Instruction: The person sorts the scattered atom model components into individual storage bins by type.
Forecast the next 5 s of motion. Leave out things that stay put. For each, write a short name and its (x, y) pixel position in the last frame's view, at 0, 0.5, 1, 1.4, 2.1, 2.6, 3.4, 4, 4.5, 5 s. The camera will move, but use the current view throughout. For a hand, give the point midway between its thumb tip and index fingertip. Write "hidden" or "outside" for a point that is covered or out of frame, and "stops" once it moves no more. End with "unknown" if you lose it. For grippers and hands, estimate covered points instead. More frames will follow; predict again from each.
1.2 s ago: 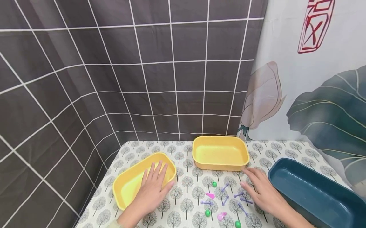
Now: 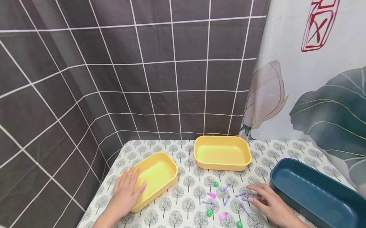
small green atom ball: (239, 224) (239, 224) (239, 224) (239, 224) (239, 224) (240, 222) (228, 206) (214, 194) (202, 187) (192, 180)
left hand: (144, 177) (133, 179) unknown
right hand: (250, 195) (246, 206) (245, 218) (243, 223) (242, 226) (243, 225) (229, 210) (215, 198) (203, 192) (195, 184)

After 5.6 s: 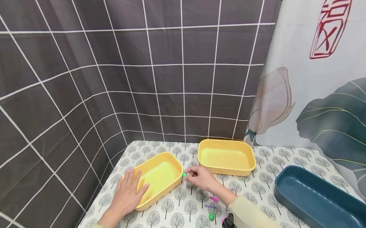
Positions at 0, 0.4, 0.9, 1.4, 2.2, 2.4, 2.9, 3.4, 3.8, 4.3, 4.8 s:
small green atom ball: (185, 175) (177, 172) (171, 169) (167, 167) (163, 190) stops
right hand: (186, 179) (178, 177) (172, 172) (168, 168) (180, 166) (188, 170) (204, 176) (217, 184) (221, 189) (220, 192) (218, 187)

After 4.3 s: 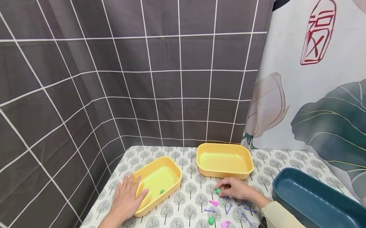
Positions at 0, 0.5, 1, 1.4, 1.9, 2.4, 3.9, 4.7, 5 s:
small green atom ball: (218, 191) (216, 186) (210, 179) (202, 173) (184, 169) (172, 167) (155, 197) hidden hidden
right hand: (220, 194) (217, 189) (212, 183) (204, 176) (186, 172) (174, 170) (195, 173) (206, 189) (209, 198)

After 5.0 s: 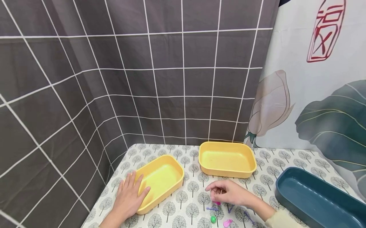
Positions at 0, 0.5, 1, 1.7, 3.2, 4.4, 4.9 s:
small green atom ball: (213, 219) (213, 219) (213, 219) (212, 218) (191, 186) (167, 169) (166, 166)
right hand: (212, 197) (217, 216) (217, 222) (214, 223) (193, 191) (168, 173) (167, 170)

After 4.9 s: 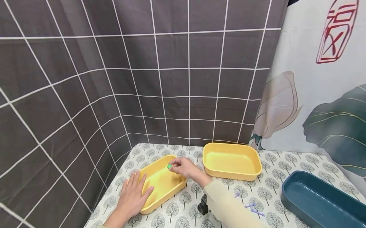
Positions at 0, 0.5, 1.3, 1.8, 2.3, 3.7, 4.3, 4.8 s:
small green atom ball: (170, 167) (164, 182) hidden hidden hidden hidden hidden hidden
right hand: (170, 170) (173, 168) (192, 169) (205, 173) (218, 180) (251, 196) (256, 203) (256, 206)

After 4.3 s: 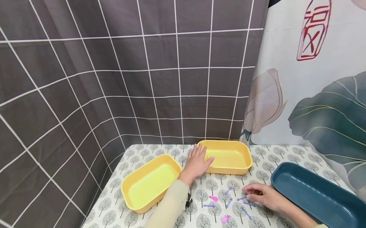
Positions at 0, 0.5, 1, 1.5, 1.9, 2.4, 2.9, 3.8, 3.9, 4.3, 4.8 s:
purple bond stick: (242, 198) (242, 198) (242, 198) (241, 197) (239, 188) (232, 165) (229, 153) (223, 152) stops
right hand: (248, 195) (248, 198) (248, 199) (248, 199) (246, 191) (238, 167) (235, 155) (236, 150) (237, 152) (240, 159) (243, 172)

